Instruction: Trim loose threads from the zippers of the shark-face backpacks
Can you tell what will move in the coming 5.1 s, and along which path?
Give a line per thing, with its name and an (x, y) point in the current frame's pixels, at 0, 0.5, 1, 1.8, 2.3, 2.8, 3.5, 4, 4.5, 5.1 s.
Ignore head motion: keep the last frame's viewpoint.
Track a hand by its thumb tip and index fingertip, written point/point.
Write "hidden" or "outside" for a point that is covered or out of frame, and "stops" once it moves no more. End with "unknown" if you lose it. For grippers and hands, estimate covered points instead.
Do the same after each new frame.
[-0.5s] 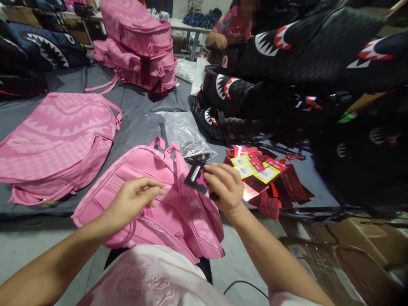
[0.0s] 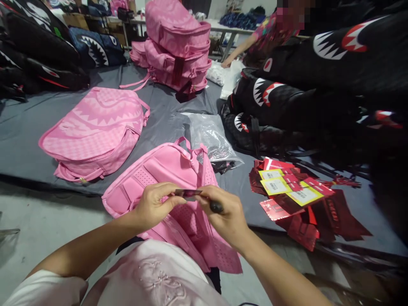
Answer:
pink shark-face backpack: (172, 204) (172, 200) (168, 199) (173, 196) (184, 201) outside (172, 102) stops
pink shark-face backpack: (96, 133) (96, 133) (96, 133) (96, 133) (96, 133) (96, 133) (96, 133) (89, 136) (160, 201) (155, 186)
green pen-shaped thread trimmer: (215, 207) (180, 176) (166, 168) (191, 191) (230, 240) (203, 120) (207, 169) (205, 174) (192, 178) (199, 191)
left hand: (181, 196)/(183, 192) (151, 177)/(144, 157) (150, 172)/(144, 152) (149, 169)/(145, 156) (150, 180)/(152, 163) unknown
right hand: (202, 194)/(197, 198) (180, 176)/(175, 178) (166, 169)/(167, 169) (196, 184)/(192, 187) (216, 245)/(203, 230) (197, 124)/(190, 105) (207, 167)/(205, 160) (204, 173)/(199, 163) (191, 176)/(180, 162) (198, 190)/(202, 178)

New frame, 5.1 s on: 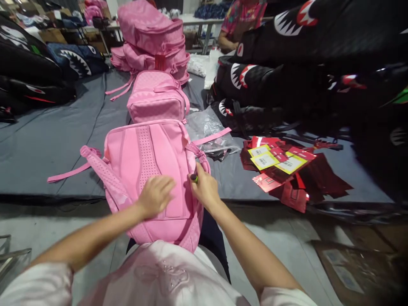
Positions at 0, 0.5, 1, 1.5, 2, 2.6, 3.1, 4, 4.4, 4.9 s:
pink shark-face backpack: (153, 180) (150, 174) (150, 176) (150, 174) (147, 169) (144, 168) (142, 166) (144, 167) (145, 175) (177, 210)
green pen-shaped thread trimmer: (194, 178) (193, 181) (191, 180) (192, 181) (199, 166) (194, 168) (192, 163) (194, 164) (197, 183) (222, 208)
left hand: (171, 196)/(175, 185) (183, 169)/(174, 161) (173, 151)/(164, 144) (172, 151)/(162, 145) (177, 172)/(173, 168) (174, 171)/(173, 172) (174, 170)/(174, 172) (175, 171)/(173, 169) (162, 170)/(160, 166) (182, 198)/(169, 196)
right hand: (193, 177)/(195, 166) (191, 177)/(194, 165) (190, 176)/(191, 165) (192, 177)/(191, 168) (186, 163)/(186, 162) (180, 164)/(182, 168) (178, 162)/(181, 167) (178, 164)/(181, 168) (181, 180)/(181, 173) (202, 196)/(195, 187)

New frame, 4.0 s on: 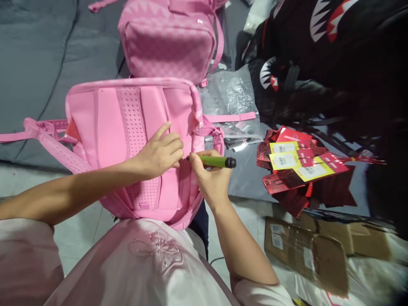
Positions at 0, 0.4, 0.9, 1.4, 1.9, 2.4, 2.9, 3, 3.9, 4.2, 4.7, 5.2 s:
pink shark-face backpack: (137, 149) (138, 165) (182, 237) (176, 213) (174, 199) (173, 193) (168, 191) (168, 191) (166, 185) (165, 185) (166, 183) (166, 186)
green pen-shaped thread trimmer: (212, 161) (214, 193) (259, 260) (189, 212) (197, 199) (201, 181) (192, 176) (193, 176) (185, 175) (185, 177) stops
left hand: (181, 160)/(178, 157) (163, 158)/(162, 152) (192, 220)/(172, 210) (168, 170)/(187, 135) (171, 170)/(197, 136) (172, 158)/(190, 129) (178, 161)/(207, 141) (179, 157)/(205, 137) (185, 161)/(196, 130) (184, 160)/(197, 130) (181, 161)/(197, 131) (169, 160)/(192, 131)
right hand: (189, 155)/(191, 159) (192, 185)/(193, 172) (225, 227)/(227, 227) (182, 203)/(172, 199) (183, 201)/(181, 178) (185, 178)/(182, 171) (181, 178)/(175, 174) (182, 176)/(176, 173) (177, 177)/(173, 172) (174, 176)/(173, 172) (170, 175)/(171, 172) (174, 175)/(176, 172)

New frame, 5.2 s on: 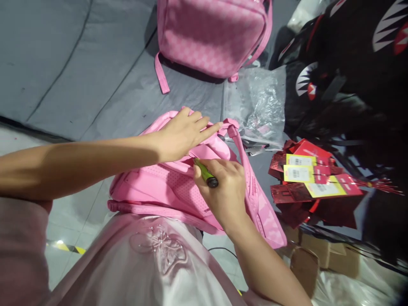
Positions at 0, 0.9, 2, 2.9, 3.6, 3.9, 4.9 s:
pink shark-face backpack: (182, 177) (194, 186) (197, 184) (202, 181) (200, 180) (196, 181) (203, 187)
green pen-shaped thread trimmer: (205, 173) (191, 171) (198, 174) (177, 168) (177, 172) (170, 165) hidden
left hand: (189, 150)/(221, 124) (157, 145)/(203, 115) (154, 139)/(194, 101) (155, 147)/(192, 102) (155, 141)/(184, 107) (152, 140)/(182, 107) (153, 141)/(181, 109)
right hand: (195, 167)/(196, 164) (180, 168)/(180, 161) (189, 170)/(189, 164) (168, 163)/(166, 158) (170, 170)/(169, 172) (161, 164)/(159, 160) (252, 142)/(247, 141)

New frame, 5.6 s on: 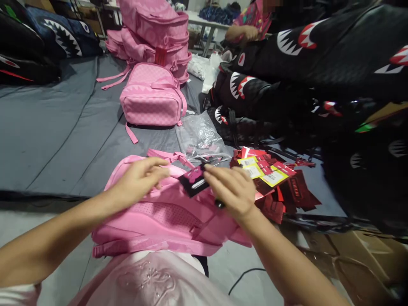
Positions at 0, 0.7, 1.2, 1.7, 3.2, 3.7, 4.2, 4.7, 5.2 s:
pink shark-face backpack: (166, 208) (157, 211) (157, 208) (159, 207) (155, 212) (188, 257) hidden (151, 78) (153, 90)
green pen-shaped thread trimmer: (219, 203) (162, 178) (131, 187) hidden (158, 192) (166, 162) (179, 116) (248, 151) (223, 174)
black and pink card: (194, 180) (152, 176) hidden hidden hidden hidden hidden hidden hidden
left hand: (168, 172)/(168, 166) (116, 190)/(102, 171) (123, 195)/(115, 179) (118, 194)/(112, 180) (124, 198)/(116, 182) (100, 243)/(157, 208) unknown
right hand: (213, 181)/(202, 175) (165, 176)/(156, 175) (142, 184)/(142, 185) (162, 184)/(161, 188) (172, 185)/(169, 186) unknown

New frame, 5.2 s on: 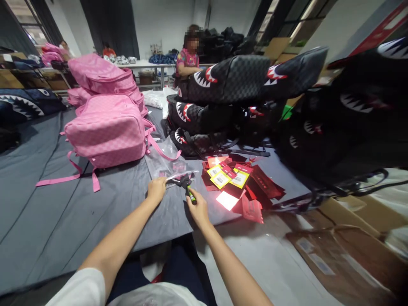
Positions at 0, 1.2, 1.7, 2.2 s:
green pen-shaped thread trimmer: (191, 195) hidden hidden (150, 173)
clear plastic bag of cards: (169, 163) (206, 150) (182, 160) (160, 170)
left hand: (166, 179)/(169, 179) (176, 149)/(177, 146) (132, 227)/(129, 214) (99, 235)/(94, 225)

